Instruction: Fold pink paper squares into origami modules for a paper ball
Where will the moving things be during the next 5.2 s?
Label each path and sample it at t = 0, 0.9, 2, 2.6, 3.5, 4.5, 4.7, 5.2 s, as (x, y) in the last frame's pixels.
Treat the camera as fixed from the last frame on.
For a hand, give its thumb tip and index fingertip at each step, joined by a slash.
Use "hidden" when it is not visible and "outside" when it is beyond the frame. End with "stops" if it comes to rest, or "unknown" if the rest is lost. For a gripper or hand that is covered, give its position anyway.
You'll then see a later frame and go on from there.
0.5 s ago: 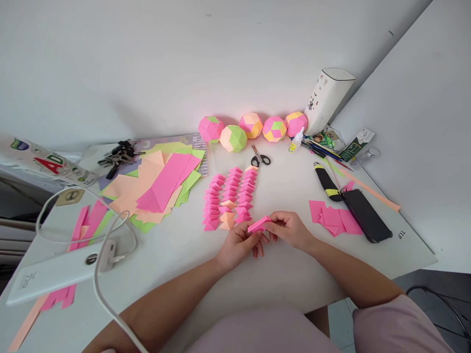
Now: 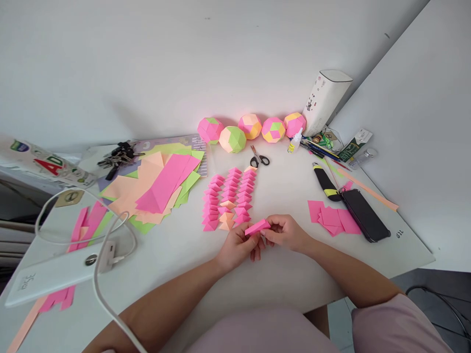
folded pink paper piece: (257, 227) (259, 226) (261, 218) (265, 222) (265, 230) (262, 228) (263, 228) (263, 232)
left hand: (263, 232)/(261, 238) (262, 230)/(257, 239) (258, 225)/(250, 221) (264, 231)/(265, 225) (264, 234)/(258, 224) (264, 232)/(271, 219) (263, 232)/(271, 220) (266, 236)/(273, 239)
right hand: (262, 232)/(264, 235) (273, 231)/(275, 231) (273, 225)/(274, 226) (269, 221)/(268, 223) (267, 230)/(273, 229) (264, 229)/(268, 223) (264, 228)/(266, 219) (265, 228)/(267, 226)

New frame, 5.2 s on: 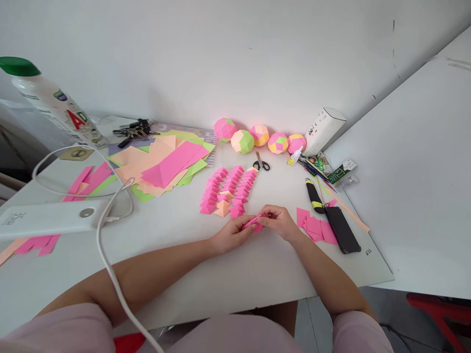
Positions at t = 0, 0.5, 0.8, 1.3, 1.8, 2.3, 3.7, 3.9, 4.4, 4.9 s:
folded pink paper piece: (255, 223) (258, 226) (256, 223) (255, 222) (255, 222) (258, 225) (256, 231) (256, 231) (258, 233) (258, 234)
black smartphone: (342, 228) (342, 228) (342, 228) (342, 228) (342, 228) (342, 228) (342, 228) (341, 228) (338, 226) (332, 224)
left hand: (258, 224)/(262, 231) (258, 226)/(260, 235) (257, 224)/(259, 222) (255, 222)/(258, 224) (256, 221)/(256, 220) (256, 221)/(254, 221) (255, 224)/(248, 227) (255, 226)/(248, 229) (257, 230)/(250, 233) (257, 231)/(251, 234)
right hand: (258, 219)/(259, 219) (258, 219)/(259, 220) (260, 214)/(262, 217) (258, 219)/(258, 219) (258, 220)/(251, 217) (258, 219)/(253, 220) (262, 224)/(262, 228) (308, 215)/(310, 208) (331, 228)/(345, 216) (324, 224)/(340, 213)

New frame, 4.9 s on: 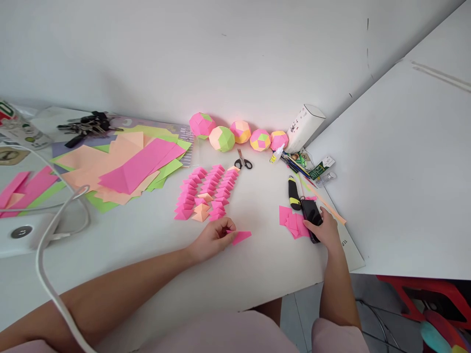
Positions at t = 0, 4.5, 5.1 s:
folded pink paper piece: (240, 236) (242, 236) (239, 226)
left hand: (239, 233)/(232, 236) (241, 235)/(236, 235) (235, 218)/(232, 225)

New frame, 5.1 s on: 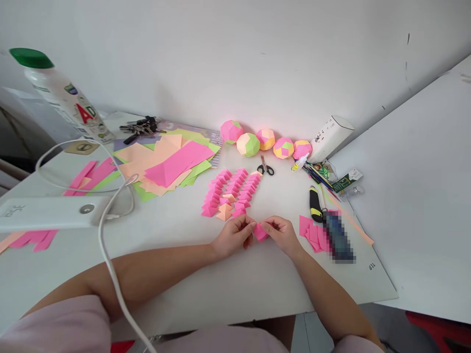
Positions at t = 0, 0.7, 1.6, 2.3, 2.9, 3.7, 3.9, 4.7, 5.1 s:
black smartphone: (339, 237) (339, 237) (334, 237) (330, 236) stops
left hand: (257, 222)/(253, 230) (258, 229)/(252, 233) (259, 233)/(251, 237) stops
right hand: (262, 224)/(262, 229) (262, 233)/(260, 236) (338, 237)/(340, 228) (320, 235)/(337, 224) (331, 247)/(336, 226) (332, 217)/(332, 213) (325, 212)/(328, 207) (322, 212)/(326, 205) (328, 217)/(330, 210)

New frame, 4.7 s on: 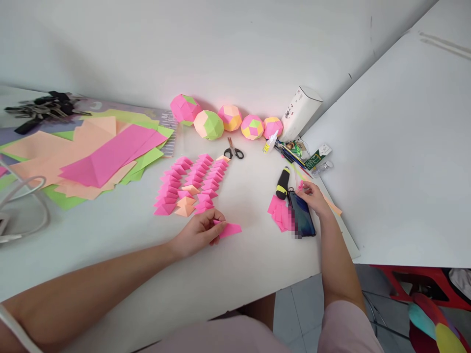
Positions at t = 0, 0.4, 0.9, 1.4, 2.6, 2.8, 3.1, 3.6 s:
right hand: (296, 190)/(301, 183) (301, 194)/(304, 187) (300, 196)/(293, 193) (315, 205)/(306, 206) (307, 214)/(298, 209) (307, 213)/(298, 209) (313, 219)/(302, 222) (316, 212)/(306, 208)

